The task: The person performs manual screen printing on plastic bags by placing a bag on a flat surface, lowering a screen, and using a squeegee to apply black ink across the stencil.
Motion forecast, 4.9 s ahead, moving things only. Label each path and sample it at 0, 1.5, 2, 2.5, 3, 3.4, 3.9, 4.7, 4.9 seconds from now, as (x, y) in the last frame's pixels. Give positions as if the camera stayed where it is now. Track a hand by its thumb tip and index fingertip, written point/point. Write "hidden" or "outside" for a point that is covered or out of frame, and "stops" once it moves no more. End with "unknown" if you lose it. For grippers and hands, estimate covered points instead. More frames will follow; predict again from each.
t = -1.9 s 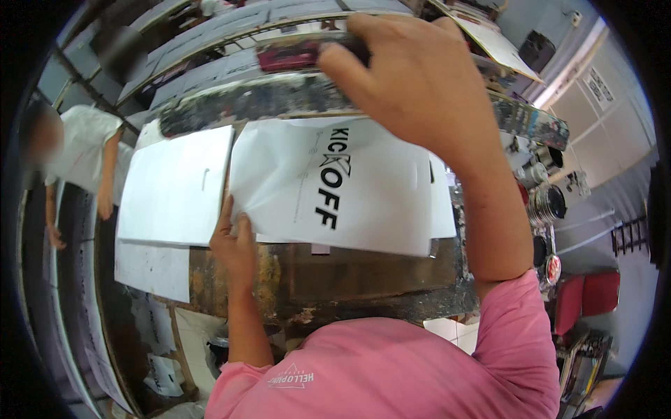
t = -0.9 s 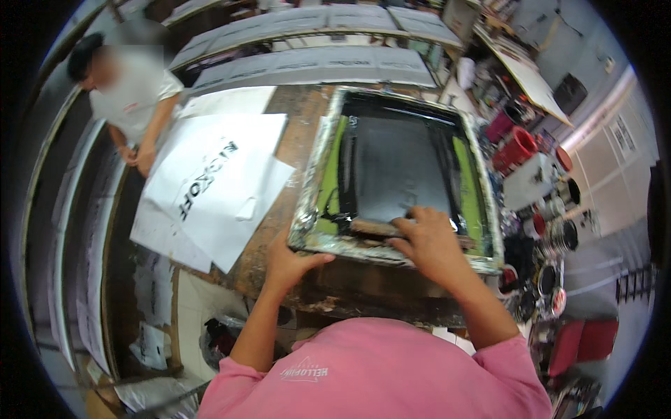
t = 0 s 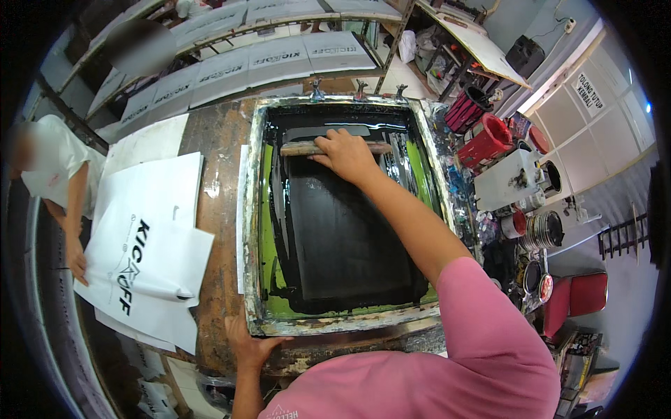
ink-stained screen printing frame: (344, 215) (363, 150) (340, 150) (342, 120) (315, 130) (344, 170) (347, 210) (344, 221) (345, 210)
wooden squeegee: (335, 149) (416, 73) (407, 70) (403, 62) (394, 64) (397, 105) (372, 252) (346, 185) (355, 242)
white plastic bag: hidden (352, 228) (350, 230) (343, 279) (207, 272) (119, 408) stops
left hand: (292, 339)/(248, 302) (306, 302)/(257, 271) (306, 293)/(261, 269) (269, 239)/(257, 217) (135, 276)/(123, 257) (146, 255)/(117, 219) (289, 327)/(250, 292) (292, 338)/(249, 304) (288, 333)/(246, 300)
right hand: (314, 160)/(320, 146) (377, 87)/(430, 87) (381, 78)/(422, 62) (387, 55)/(411, 34) (396, 72)/(417, 50) (380, 118)/(419, 29) (366, 265)/(354, 246) (330, 197)/(326, 176) (340, 257)/(335, 232)

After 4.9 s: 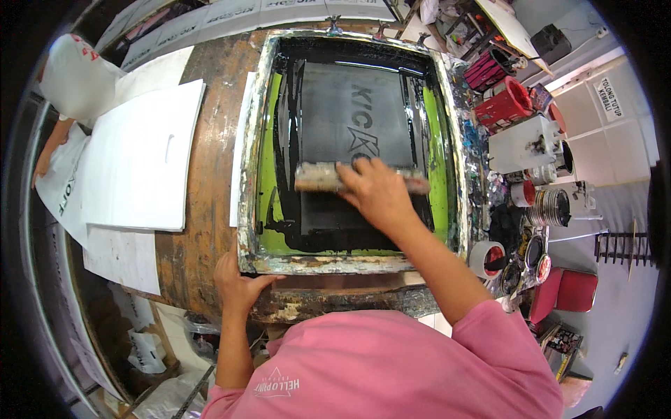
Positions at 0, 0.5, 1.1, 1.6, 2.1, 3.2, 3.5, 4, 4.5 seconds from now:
ink-stained screen printing frame: (353, 147) (361, 147) (354, 151) (381, 31) (366, 33) (357, 147) (353, 138) (352, 146) (373, 157)
wooden squeegee: (362, 179) (365, 234) (434, 101) outside outside (362, 251) (355, 161) (354, 87) (395, 237)
white plastic bag: (342, 260) (342, 260) (342, 260) (387, 175) (282, 172) (100, 203) stops
left hand: (279, 275)/(238, 236) (275, 259)/(240, 229) (298, 230)/(246, 192) (305, 207)/(269, 172) (173, 215)/(155, 185) (286, 270)/(239, 225) (286, 280)/(236, 233) (287, 275)/(238, 231) (260, 261)/(203, 217)
right hand: (344, 194)/(341, 167) (339, 244)/(352, 225) (409, 104)/(442, 94) outside/(495, 9) outside (344, 268)/(346, 239) (340, 180)/(337, 150) (333, 97)/(348, 90) (365, 252)/(382, 229)

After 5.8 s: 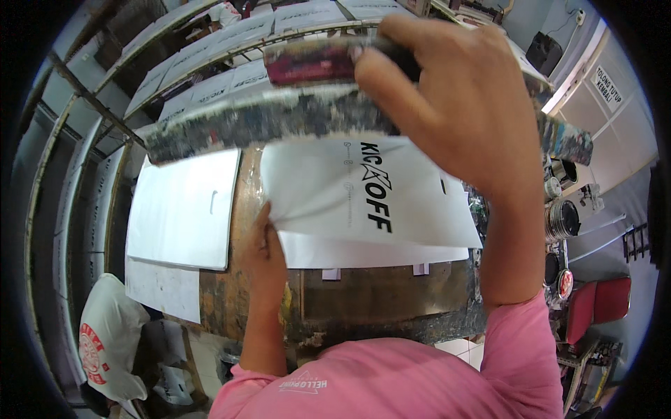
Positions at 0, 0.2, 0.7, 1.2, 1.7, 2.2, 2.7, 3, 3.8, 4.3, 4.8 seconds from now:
ink-stained screen printing frame: (346, 110) (340, 122) (344, 141) (366, 195) (364, 200) (370, 197) (372, 199) (371, 200) (352, 136) (353, 141) (349, 144)
wooden squeegee: (383, 61) (379, 69) (383, 95) (393, 247) (366, 123) (376, 224) (380, 272) (393, 242) (370, 89) (386, 89) (392, 97)
white plastic bag: (369, 194) (315, 214) (200, 240) (186, 249) (186, 249) (186, 249) (186, 249) (186, 249) hidden hidden hidden
white plastic bag: (367, 256) (367, 256) (367, 256) (367, 256) (367, 256) (367, 256) (367, 256) (367, 256) (367, 211) (365, 208) (245, 236)
left hand: (266, 226)/(263, 202) (205, 247)/(200, 229) (129, 237)/(112, 231) (312, 301)/(272, 263) (316, 312)/(274, 281) (312, 310)/(274, 281) (309, 298)/(274, 271) (281, 278)/(225, 247) (330, 278)/(288, 246) (263, 224)/(257, 203) (149, 238)/(147, 227)
right hand: (362, 58)/(402, 63) (379, 77)/(405, 58) (387, 108)/(409, 64) (388, 253)/(377, 230) (351, 132)/(352, 118) (362, 236)/(361, 215) (362, 285)/(368, 264) (360, 256)/(379, 233) (349, 75)/(405, 96) (357, 83)/(386, 77) (369, 102)/(396, 93)

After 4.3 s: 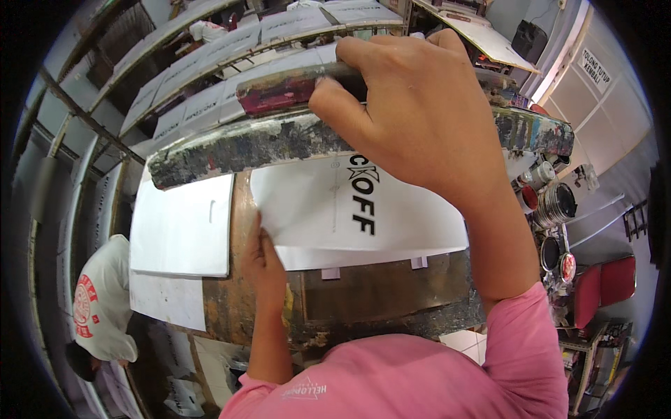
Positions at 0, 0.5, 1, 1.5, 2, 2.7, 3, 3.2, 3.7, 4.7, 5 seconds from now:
ink-stained screen printing frame: (330, 134) (329, 139) (348, 178) (365, 198) (363, 199) (367, 198) (364, 185) (349, 179) (342, 131) (316, 131) (331, 190)
wooden squeegee: (356, 84) (365, 92) (369, 202) (377, 278) (357, 158) (386, 269) (397, 214) (391, 143) (358, 82) (354, 84) (374, 191)
white plastic bag: (356, 204) (245, 243) (187, 222) (187, 222) (187, 222) (187, 222) (187, 222) (187, 222) hidden hidden hidden
white plastic bag: (346, 259) (346, 259) (346, 259) (346, 259) (346, 259) (346, 259) (346, 259) (346, 259) (361, 208) (229, 258) (149, 238)
left hand: (260, 227)/(252, 207) (151, 250)/(149, 240) (259, 276)/(214, 216) (313, 310)/(280, 281) (317, 317)/(277, 283) (310, 300)/(275, 274) (271, 274)/(207, 241) (302, 263)/(246, 230) (329, 276)/(289, 248) (154, 243)/(130, 226) (271, 274)/(217, 218)
right hand: (328, 80)/(357, 74) (343, 98)/(370, 88) (351, 219)/(368, 172) (363, 294)/(361, 269) (343, 172)/(346, 156) (366, 283)/(373, 265) (367, 231)/(376, 203) (358, 149)/(380, 134) (342, 71)/(391, 81) (359, 86)/(382, 66) (387, 205)/(381, 151)

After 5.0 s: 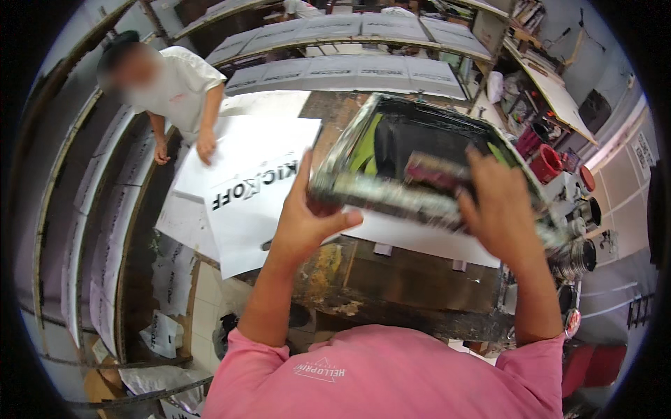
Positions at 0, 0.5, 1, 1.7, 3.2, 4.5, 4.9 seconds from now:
ink-stained screen printing frame: (430, 166) (429, 195) (424, 198) (427, 198) (454, 117) (447, 119) (437, 184)
wooden squeegee: (461, 178) (440, 151) (431, 161) (426, 255) (473, 90) (471, 90) (445, 228)
white plastic bag: (419, 236) hidden hidden hidden (429, 196) (286, 183) (188, 123)
left hand: (351, 221)/(309, 160) (352, 280)/(324, 240) (351, 286)/(322, 241) (348, 271)/(326, 234) (380, 222)/(360, 200) (215, 172)/(198, 155) (356, 249)/(332, 206)
right hand: (467, 192)/(475, 150) (433, 158)/(428, 142) (415, 167)/(422, 155) (410, 264)/(421, 251) (470, 81)/(492, 105) (470, 91)/(483, 85) (424, 240)/(440, 205)

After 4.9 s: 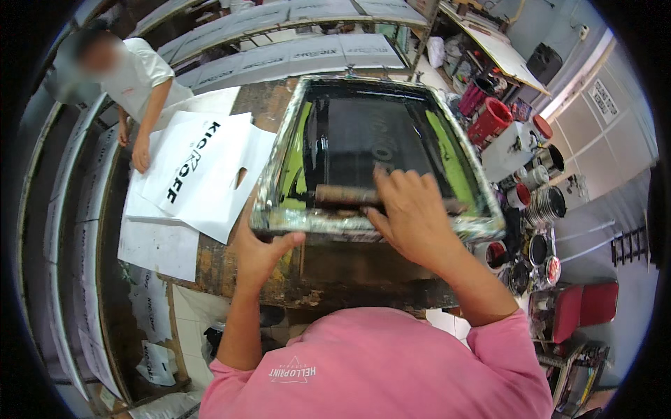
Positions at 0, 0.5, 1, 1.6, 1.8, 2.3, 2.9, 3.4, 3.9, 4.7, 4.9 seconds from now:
ink-stained screen printing frame: (372, 155) (370, 170) (367, 166) (372, 165) (377, 159) (380, 104) (381, 62) (370, 77) (361, 121) (367, 171) (369, 171)
wooden squeegee: (388, 199) (375, 229) (369, 121) (384, 232) (395, 215) (410, 77) (397, 34) (395, 45) (396, 111) (371, 109) (372, 133)
white plastic bag: hidden hidden hidden hidden hidden (371, 182) (381, 144) (259, 184) (196, 109) stops
left hand: (300, 237)/(269, 198) (310, 271)/(274, 233) (314, 273)/(276, 233) (311, 260)/(277, 227) (298, 236)/(260, 205) (323, 240)/(285, 208) (315, 175)/(295, 153) (180, 206)/(167, 186) (258, 195)/(221, 144) (310, 277)/(275, 238) (308, 276)/(274, 237)
right hand: (368, 216)/(379, 176) (362, 241)/(362, 218) (355, 129)/(361, 119) (368, 242)/(373, 222) (373, 226)/(383, 201) (383, 73)/(411, 71) (389, 24)/(415, 44) (385, 45)/(405, 34) (392, 126)/(405, 78) (358, 115)/(361, 105) (358, 142)/(363, 130)

